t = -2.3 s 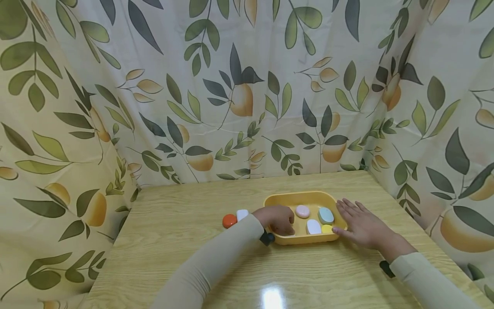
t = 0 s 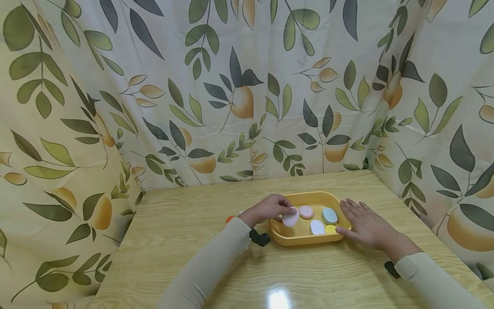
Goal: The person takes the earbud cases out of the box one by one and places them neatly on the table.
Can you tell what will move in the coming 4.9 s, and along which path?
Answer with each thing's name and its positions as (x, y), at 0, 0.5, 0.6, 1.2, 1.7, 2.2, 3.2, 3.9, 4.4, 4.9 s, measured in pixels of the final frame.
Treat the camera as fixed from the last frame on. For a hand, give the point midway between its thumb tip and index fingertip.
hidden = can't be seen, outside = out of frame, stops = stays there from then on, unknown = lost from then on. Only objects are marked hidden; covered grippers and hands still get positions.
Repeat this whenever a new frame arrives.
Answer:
pink oval earbud case: (291, 218) (286, 211) (285, 210) (275, 207) (265, 206) (258, 205) (242, 207) (231, 211) (226, 214) (222, 216)
left hand: (303, 210) (298, 205) (296, 205) (286, 201) (275, 201) (267, 201) (252, 202) (241, 205) (236, 207) (232, 210)

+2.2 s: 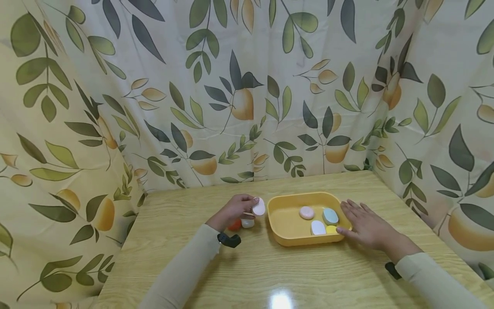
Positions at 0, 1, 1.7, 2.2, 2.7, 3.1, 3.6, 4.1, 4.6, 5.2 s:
pink oval earbud case: (259, 206) (243, 208) (232, 212) (227, 215) (223, 217) (222, 218) (221, 220) stops
left hand: (268, 201) (252, 203) (242, 206) (237, 208) (233, 211) (233, 212) (232, 214) (231, 215) stops

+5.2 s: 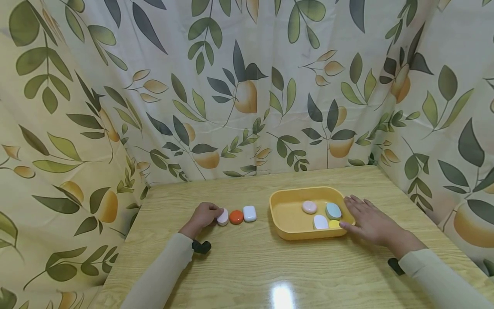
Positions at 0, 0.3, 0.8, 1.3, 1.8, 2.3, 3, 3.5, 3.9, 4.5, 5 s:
left hand: (231, 211) (232, 210) (233, 211) (230, 208) (231, 201) (240, 198) (254, 195) (265, 195) (272, 195) (281, 196) (290, 200)

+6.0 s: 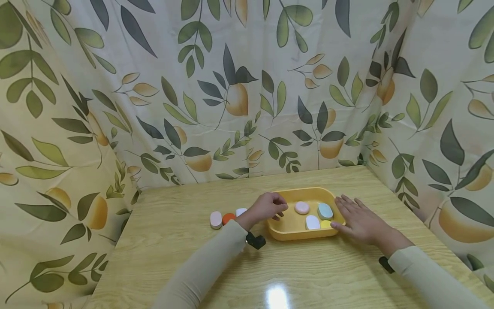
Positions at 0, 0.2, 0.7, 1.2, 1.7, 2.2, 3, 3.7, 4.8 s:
left hand: (296, 206) (299, 207) (302, 208) (308, 209) (311, 210) (311, 212) (315, 219) (322, 224) (326, 220)

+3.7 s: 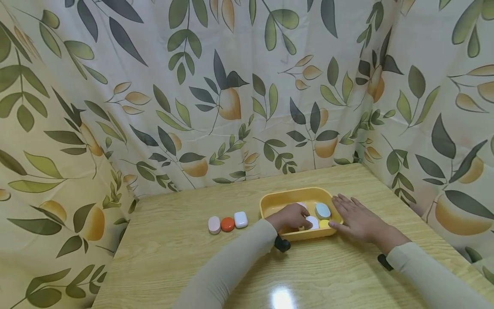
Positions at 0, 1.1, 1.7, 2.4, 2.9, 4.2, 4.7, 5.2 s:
white oval earbud case: (313, 222) (315, 223) (313, 216) (306, 212) (301, 209) (279, 203) (269, 204) (256, 206)
left hand: (319, 223) (323, 220) (322, 213) (314, 207) (310, 206) (286, 198) (276, 199) (263, 201)

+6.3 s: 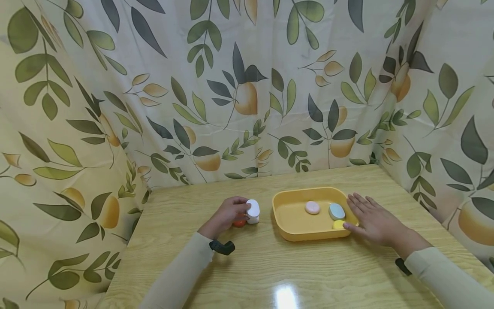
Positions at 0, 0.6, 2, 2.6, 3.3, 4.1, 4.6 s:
white oval earbud case: (252, 209) (236, 208) (213, 214) (212, 218) stops
left hand: (259, 203) (243, 203) (220, 208) (219, 212) stops

